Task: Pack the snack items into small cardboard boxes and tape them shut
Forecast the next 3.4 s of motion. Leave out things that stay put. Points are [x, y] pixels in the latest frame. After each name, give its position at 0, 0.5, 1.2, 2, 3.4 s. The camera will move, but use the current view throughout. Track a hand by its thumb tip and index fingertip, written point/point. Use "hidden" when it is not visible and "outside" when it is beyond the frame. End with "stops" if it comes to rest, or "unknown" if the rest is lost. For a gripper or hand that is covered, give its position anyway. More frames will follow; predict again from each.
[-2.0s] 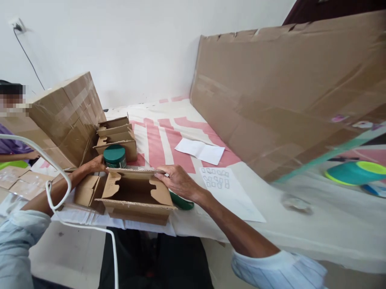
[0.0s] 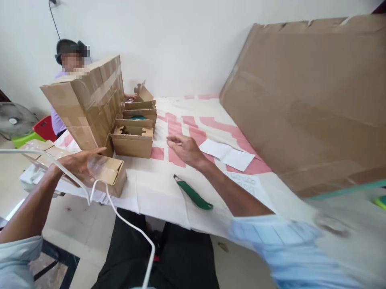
small cardboard box: [109, 174] [128, 183] [142, 191] [148, 192] [151, 187]
green utility knife: [194, 193] [183, 185] [190, 193] [191, 203] [194, 189]
left hand: [94, 179]/[107, 150] [119, 192]/[125, 162] [120, 205]/[116, 169] [141, 214]/[121, 177] [145, 198]/[124, 169]
right hand: [167, 142]/[164, 140] [186, 189]/[187, 183] [192, 197]/[190, 191] [194, 191]/[193, 187] [130, 187]/[130, 185]

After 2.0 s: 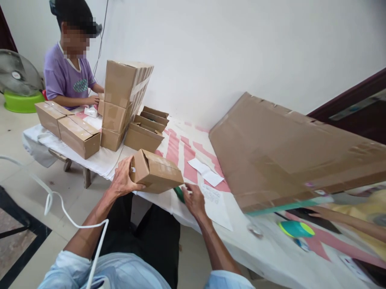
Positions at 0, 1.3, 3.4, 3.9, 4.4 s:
small cardboard box: [156, 172] [174, 165] [156, 163] [154, 163] [149, 165]
green utility knife: [180, 193] [185, 183] stops
left hand: [144, 188]/[135, 155] [153, 175]/[144, 148] [140, 174]/[133, 147] [139, 173]/[131, 146] [133, 174]/[125, 151]
right hand: [184, 185]/[183, 183] [155, 157]/[152, 157] [226, 192]/[221, 190] [225, 192]/[223, 188] [225, 193]/[221, 192]

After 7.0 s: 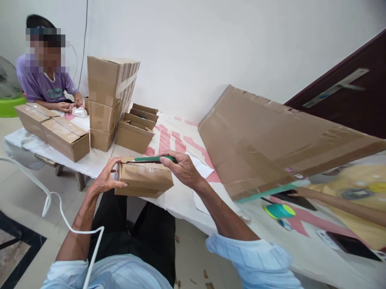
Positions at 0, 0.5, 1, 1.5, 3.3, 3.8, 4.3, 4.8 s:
small cardboard box: [144, 177] [142, 177] [144, 175] [146, 172] [143, 173] [144, 174] [155, 179] [155, 179]
green utility knife: [154, 159] [146, 158] [197, 160] [174, 187] stops
purple soft packet: hidden hidden hidden hidden hidden [138, 172] [161, 160] [162, 153]
left hand: [127, 185]/[125, 162] [126, 184]/[124, 162] [125, 184]/[124, 156] [124, 183]/[123, 148] [123, 183]/[122, 151] [122, 182]/[121, 149] [122, 167]/[121, 136] [153, 178]/[152, 131]
right hand: [160, 159]/[157, 162] [152, 157]/[150, 160] [202, 159]/[198, 162] [179, 177]/[174, 172] unknown

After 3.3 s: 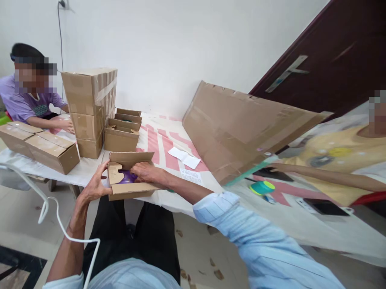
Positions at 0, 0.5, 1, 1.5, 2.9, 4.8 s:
small cardboard box: [131, 177] [133, 177] [140, 180] [140, 180] [140, 180] [135, 147]
purple soft packet: hidden [129, 176] [146, 161] [144, 155] [130, 128] [129, 137]
left hand: [115, 189]/[111, 158] [115, 189]/[109, 157] [110, 174]/[106, 144] [139, 180]/[132, 136] [126, 131]/[125, 130] [116, 141]/[114, 143]

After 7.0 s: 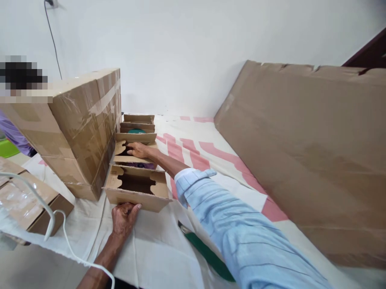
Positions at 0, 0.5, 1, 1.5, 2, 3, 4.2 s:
small open cardboard box: [135, 150] [137, 149] [138, 150] [138, 149] [138, 150] [136, 134] [136, 134]
small cardboard box: [138, 188] [137, 186] [138, 185] [138, 184] [138, 185] [138, 155] [137, 165]
small taped cardboard box: [33, 206] [33, 206] [33, 206] [33, 206] [33, 206] [33, 206] [29, 214]
green utility knife: [207, 254] [207, 254] [207, 254] [207, 254] [207, 254] [207, 254] [196, 241]
left hand: [138, 204]/[137, 215] [138, 204]/[137, 216] [138, 204]/[138, 215] [139, 204]/[138, 213] [138, 203]/[137, 216] [142, 166]/[141, 174] [30, 205]/[18, 198]
right hand: [127, 153]/[124, 150] [130, 139]/[130, 131] [131, 145]/[131, 137] [126, 142]/[130, 129] [127, 143]/[131, 130] [208, 210]/[199, 197] [201, 250]/[198, 242]

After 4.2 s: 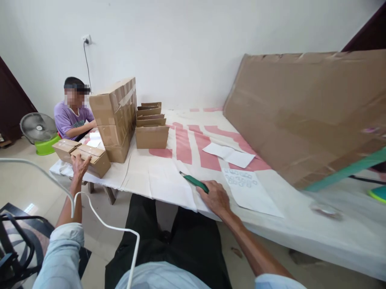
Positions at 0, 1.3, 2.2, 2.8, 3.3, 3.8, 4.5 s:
small taped cardboard box: [91, 160] [169, 178] [174, 177] [166, 172] [157, 173] [157, 173] [159, 175]
green utility knife: [195, 182] hidden [206, 183] [206, 183] [206, 183] [206, 183] [203, 180]
left hand: [90, 156]/[83, 154] [152, 195]/[143, 167] [172, 192]/[164, 159] [153, 184]/[146, 158] [147, 180]/[135, 160] [147, 179]/[135, 159] [145, 181]/[135, 163]

